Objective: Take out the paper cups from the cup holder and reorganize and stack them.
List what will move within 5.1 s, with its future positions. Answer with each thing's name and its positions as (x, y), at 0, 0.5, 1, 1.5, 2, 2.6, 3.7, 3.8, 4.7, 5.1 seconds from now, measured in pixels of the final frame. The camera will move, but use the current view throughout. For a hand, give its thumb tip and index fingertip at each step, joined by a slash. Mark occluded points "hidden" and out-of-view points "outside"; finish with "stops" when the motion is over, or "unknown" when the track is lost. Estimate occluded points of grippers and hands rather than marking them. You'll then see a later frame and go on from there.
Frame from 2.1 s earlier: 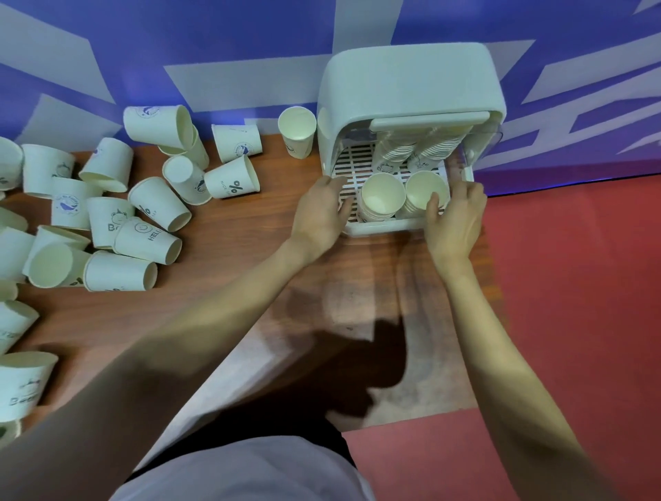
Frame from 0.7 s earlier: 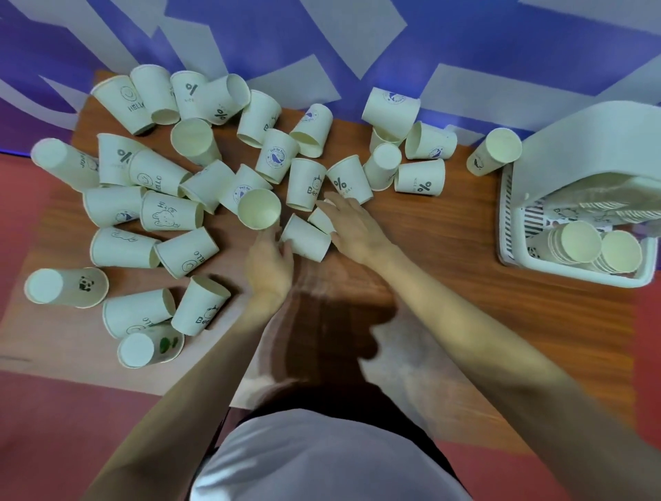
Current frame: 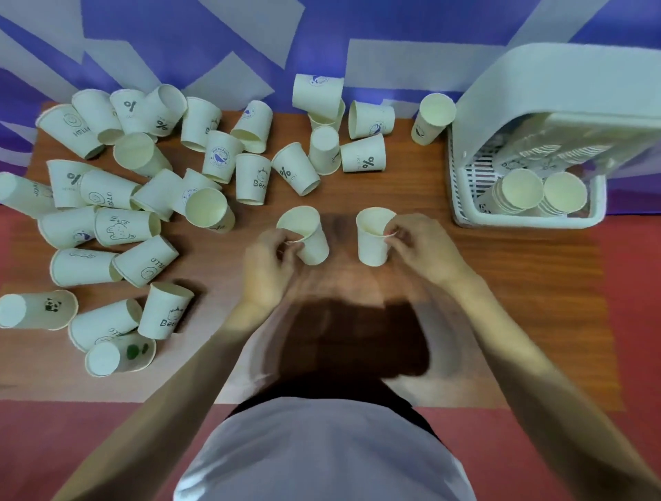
white paper cup: (305, 233) (506, 174) (548, 180) (525, 193) (525, 193) (525, 193) (525, 193) (525, 193) hidden hidden
white paper cup with HELLO print: (375, 234) (612, 172) (597, 186) (569, 193) (569, 193) (569, 193) (569, 193) hidden hidden hidden
white paper cup with percent sign: (295, 168) (295, 168) (295, 168) (295, 168) (295, 168) (317, 177) (563, 164) (550, 172) (525, 191) (525, 191)
white paper cup with percent sign: (364, 155) (364, 155) (364, 155) (364, 155) (364, 155) (374, 157) (628, 176) (605, 182) (570, 195) (570, 195)
left hand: (296, 243)/(297, 242) (485, 192)/(487, 185) (532, 191)/(527, 191) (491, 203)/(494, 185) (318, 188)/(305, 172) (303, 174)/(295, 167) (564, 181)/(552, 178) (549, 186)/(536, 184) (376, 178)/(379, 163) (330, 112)/(346, 103)
right hand: (390, 241)/(387, 238) (620, 197)/(616, 197) (595, 206)/(591, 204) (548, 203)/(547, 193) (399, 177)/(402, 153) (388, 160)/(386, 160) (624, 201)/(620, 188) (604, 205)/(599, 192) (457, 201)/(464, 173) (421, 149)/(427, 119)

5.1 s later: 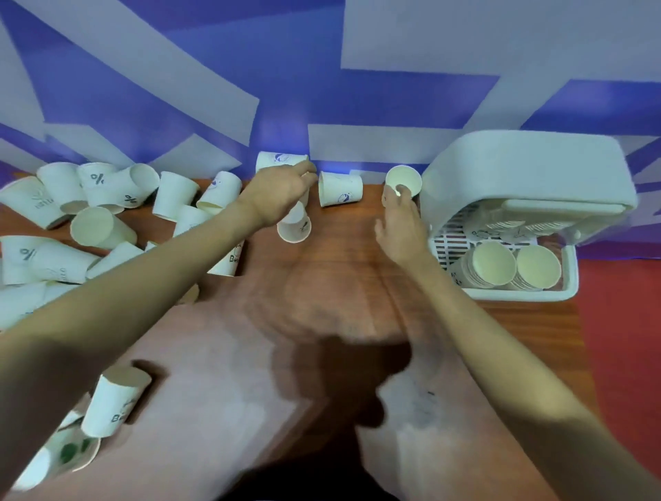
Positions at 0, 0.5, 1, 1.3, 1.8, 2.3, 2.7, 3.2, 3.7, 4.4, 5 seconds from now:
white paper cup with blue logo: (281, 162) (276, 159) (321, 173) (422, 223) (532, 246) (494, 263) stops
white paper cup with dark print: (403, 183) (392, 187) (390, 207) (500, 224) (584, 252) (537, 263) (539, 269) stops
white paper cup with small print: (293, 223) (293, 223) (293, 223) (293, 223) (293, 223) (293, 223) (293, 223) (296, 218) (289, 236) (289, 300) (474, 243)
white paper cup with blue logo: (340, 188) (340, 188) (340, 188) (340, 188) (340, 188) (340, 188) (340, 188) (340, 188) (327, 198) (361, 251) (572, 252)
left hand: (288, 189)/(305, 179) (273, 179)/(286, 180) (313, 209)/(321, 198) (412, 245)/(412, 237) (523, 266)/(511, 266) (474, 282)/(471, 281) (390, 251)/(390, 240) (312, 215)/(273, 202) (299, 236)/(271, 215) (295, 291)/(279, 279) (464, 267)/(453, 261)
right hand: (383, 222)/(387, 192) (386, 210)/(392, 198) (407, 224)/(402, 220) (523, 253)/(516, 251) (586, 276)/(578, 270) (539, 289)/(531, 279) (467, 281)/(462, 264) (358, 233)/(346, 196) (333, 206)/(320, 176) (363, 269)/(378, 265) (562, 281)/(562, 281)

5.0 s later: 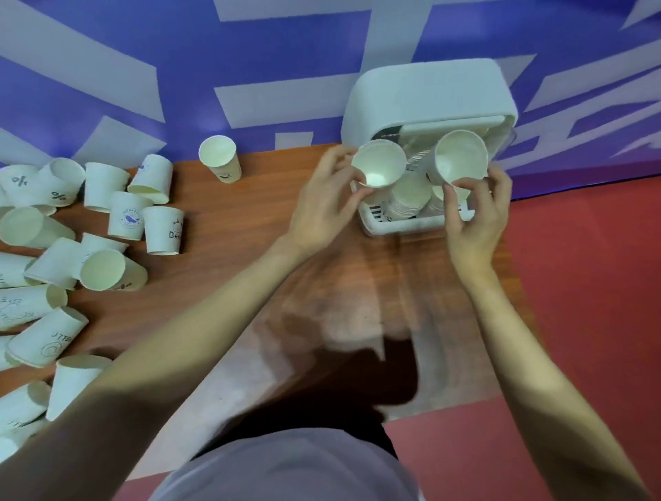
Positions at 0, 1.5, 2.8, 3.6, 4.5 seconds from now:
white paper cup with small print: (378, 168) (415, 190) (415, 190) (415, 190) hidden
white paper cup with blue logo: (458, 159) (451, 186) (451, 186) (451, 186) hidden
white paper cup with Beer print: (163, 230) (163, 230) (190, 224) (400, 163) (419, 185)
white paper cup with small print: (220, 158) (220, 158) (235, 181) (485, 164) (462, 177)
left hand: (367, 187)/(359, 185) (245, 225)/(241, 205) (176, 228)/(179, 223) (387, 181)/(387, 180) (397, 196)/(402, 184)
right hand: (453, 186)/(457, 187) (321, 217)/(321, 197) (249, 188)/(246, 187) (486, 189)/(483, 180) (456, 195)/(457, 181)

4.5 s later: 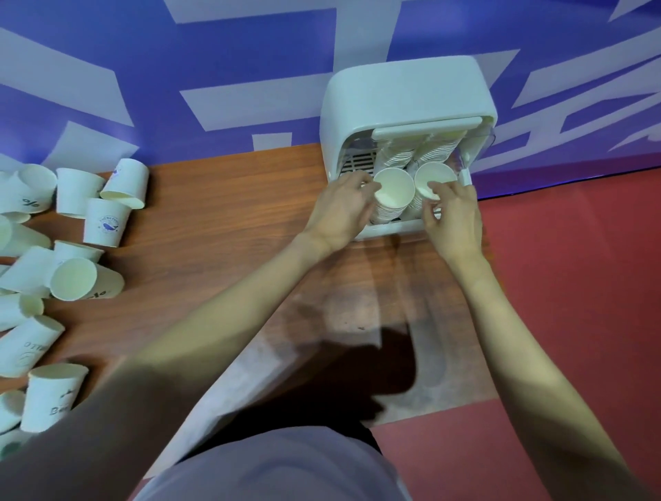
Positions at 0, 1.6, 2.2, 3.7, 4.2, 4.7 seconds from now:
white paper cup with small print: (434, 183) hidden (385, 191) hidden hidden hidden
white paper cup with percent sign: (85, 280) (78, 259) (161, 253) (394, 188) stops
white paper cup with blue logo: (126, 183) (135, 184) (240, 211) (434, 180) stops
white paper cup with Beer print: (52, 396) (52, 396) (52, 396) (52, 396) (52, 396) (74, 382)
left hand: (368, 203)/(374, 189) (58, 276)/(65, 276) (146, 274)/(150, 269) (381, 200)/(381, 199) (196, 297)/(193, 274) (58, 400)/(57, 386)
right hand: (430, 200)/(432, 185) (159, 199)/(147, 184) (249, 224)/(247, 219) (436, 203)/(435, 198) (271, 277)/(274, 251) (136, 327)/(136, 294)

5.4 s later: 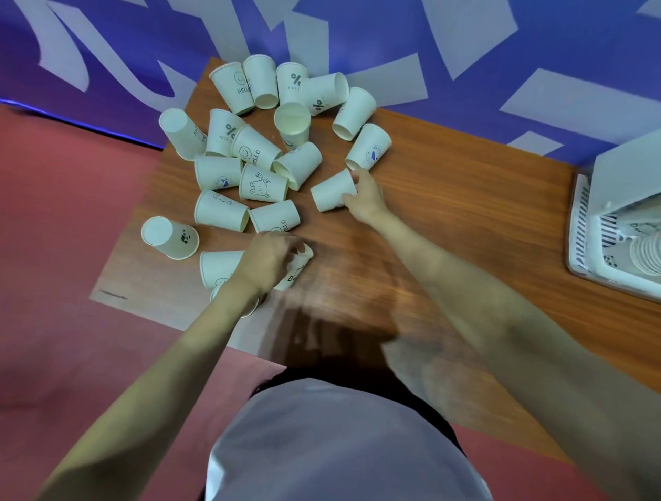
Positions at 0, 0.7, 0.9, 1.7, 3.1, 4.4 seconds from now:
white paper cup with Beer print: (294, 267) (442, 254) (563, 255) outside outside outside
white paper cup with blue logo: (334, 191) (531, 233) outside outside hidden outside
white paper cup: (297, 165) (297, 165) (297, 165) (297, 165) (303, 161) (333, 181)
white paper cup with blue logo: (369, 147) (369, 147) (369, 147) (369, 147) (369, 147) (450, 201)
left hand: (280, 260)/(297, 253) (431, 250)/(437, 245) (541, 254)/(549, 250) outside (307, 170)/(296, 164) (331, 184)/(324, 181)
right hand: (346, 196)/(350, 174) (552, 243)/(548, 243) outside outside (400, 188)/(404, 158) (477, 197)/(469, 190)

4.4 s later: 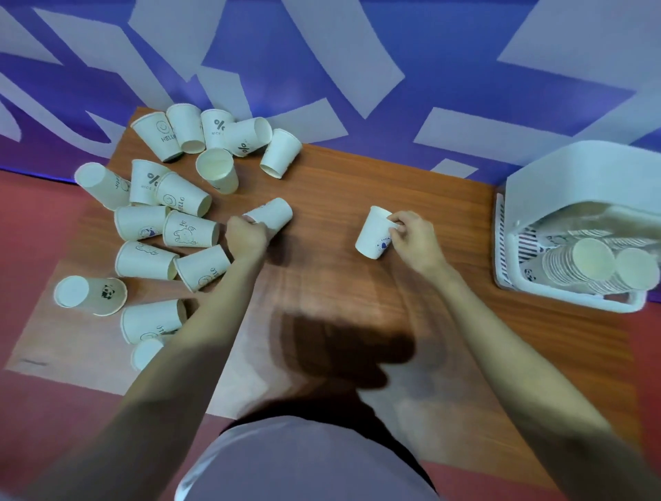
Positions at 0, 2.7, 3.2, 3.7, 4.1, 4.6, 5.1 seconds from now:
white paper cup with line drawing: (147, 260) (147, 260) (156, 260) (186, 270) (308, 277) (525, 267) (638, 252)
white paper cup with smiley print: (202, 268) (202, 268) (236, 274) (273, 282) (397, 300) (620, 319) outside

